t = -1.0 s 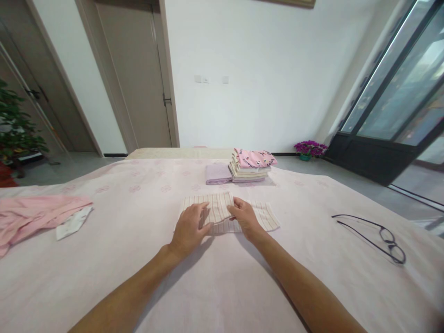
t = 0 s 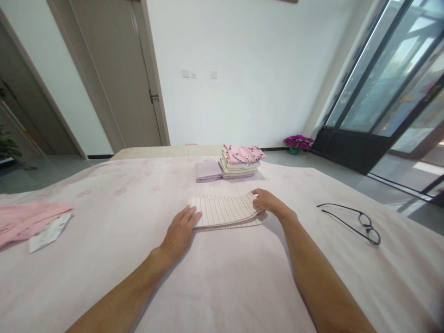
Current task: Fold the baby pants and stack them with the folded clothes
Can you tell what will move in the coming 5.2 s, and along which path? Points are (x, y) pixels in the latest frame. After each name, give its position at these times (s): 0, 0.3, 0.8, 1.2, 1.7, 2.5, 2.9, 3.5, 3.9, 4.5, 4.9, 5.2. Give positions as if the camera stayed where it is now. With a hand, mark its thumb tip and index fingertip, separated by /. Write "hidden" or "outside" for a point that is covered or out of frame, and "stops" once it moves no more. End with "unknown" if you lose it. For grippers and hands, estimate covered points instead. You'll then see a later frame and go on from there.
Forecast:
cream striped baby pants: (225, 211) (226, 211) (227, 212) (225, 212) (222, 211) (220, 211) (197, 213) (201, 214) (211, 207) (223, 204) (225, 207) (222, 209)
left hand: (188, 224)/(201, 214) (189, 225)/(203, 217) (192, 229)/(205, 220) (212, 212)/(214, 203) (202, 212)/(199, 201) (196, 203)/(193, 206) (172, 205)/(171, 206) (188, 196)/(186, 188) (203, 197)/(205, 191) (220, 213)/(220, 198) (227, 225)/(227, 208) (204, 207)/(203, 197)
right hand: (257, 205)/(249, 198) (259, 207)/(252, 199) (263, 209)/(256, 200) (235, 198)/(236, 187) (236, 204)/(238, 193) (236, 203)/(238, 194) (218, 212)/(213, 203) (206, 204)/(198, 204) (209, 210)/(208, 206) (231, 210)/(226, 203) (236, 214)/(235, 197) (235, 215)/(236, 204)

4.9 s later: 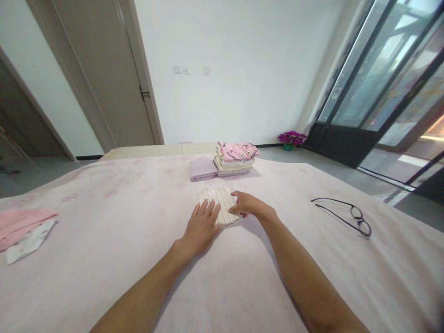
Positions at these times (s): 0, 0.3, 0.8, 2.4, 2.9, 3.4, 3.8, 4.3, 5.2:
cream striped baby pants: (220, 205) (217, 208) (217, 208) (198, 151) (199, 157) (200, 162) (196, 163) (198, 164) (200, 163)
left hand: (222, 224)/(222, 207) (199, 207)/(198, 196) (207, 213)/(207, 208) (168, 208)/(172, 205) stops
right hand: (231, 212)/(230, 195) (231, 213)/(232, 202) (231, 213)/(231, 202) (207, 150)/(207, 148) unknown

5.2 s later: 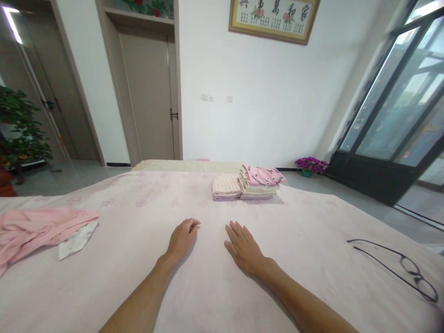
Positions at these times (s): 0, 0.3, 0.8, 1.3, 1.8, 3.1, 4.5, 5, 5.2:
pink baby pants: (39, 228) (39, 228) (37, 227) (73, 231) (185, 256) (195, 251) stops
left hand: (195, 228)/(200, 225) (156, 226)/(163, 216) (37, 245)/(37, 244) (123, 204)/(123, 201) (163, 242)/(166, 236) (157, 248)/(160, 248) (157, 242)/(158, 243) stops
right hand: (227, 243)/(227, 228) (228, 242)/(226, 229) (229, 240)/(226, 229) (230, 240)/(227, 229) (241, 230)/(235, 244) (256, 232)/(255, 218) stops

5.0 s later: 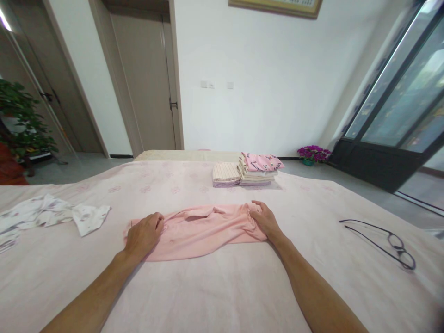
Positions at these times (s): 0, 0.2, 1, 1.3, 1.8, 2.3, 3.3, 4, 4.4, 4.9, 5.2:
left hand: (162, 221)/(162, 223) (162, 221)/(162, 223) (162, 221)/(162, 223) (162, 221)/(162, 223) (161, 220)/(162, 222) (161, 221)/(162, 222) (161, 221)/(162, 222) (159, 219)/(158, 221) (157, 226)/(154, 225) (147, 206)/(142, 204) (147, 217)/(143, 220)

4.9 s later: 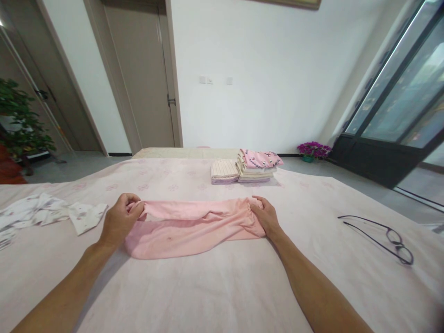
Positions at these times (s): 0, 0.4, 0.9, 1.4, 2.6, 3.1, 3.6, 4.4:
left hand: (143, 204)/(139, 202) (144, 215)/(141, 218) (134, 207)/(133, 204) (134, 207)/(134, 206) (139, 214)/(128, 222) (129, 197)/(128, 203) (147, 196)/(142, 192) (125, 216)/(123, 217)
right hand: (253, 205)/(253, 198) (255, 203)/(257, 195) (261, 201)/(265, 193) (261, 200)/(264, 197) (252, 204)/(254, 204) (258, 206)/(257, 196) (258, 197)/(263, 189) (254, 213)/(263, 220)

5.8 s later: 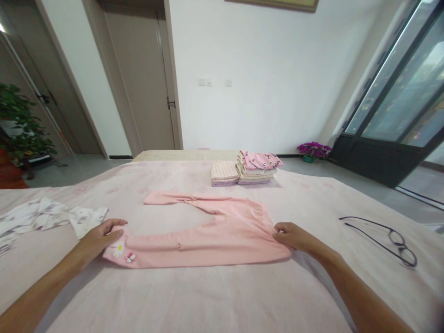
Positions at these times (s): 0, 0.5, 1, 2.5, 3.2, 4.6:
left hand: (126, 229)/(125, 223) (121, 219)/(118, 219) unknown
right hand: (273, 236)/(282, 239) (267, 206)/(271, 213) (264, 198)/(265, 198) (247, 210)/(250, 199) (246, 210)/(249, 199) (246, 219)/(248, 209)

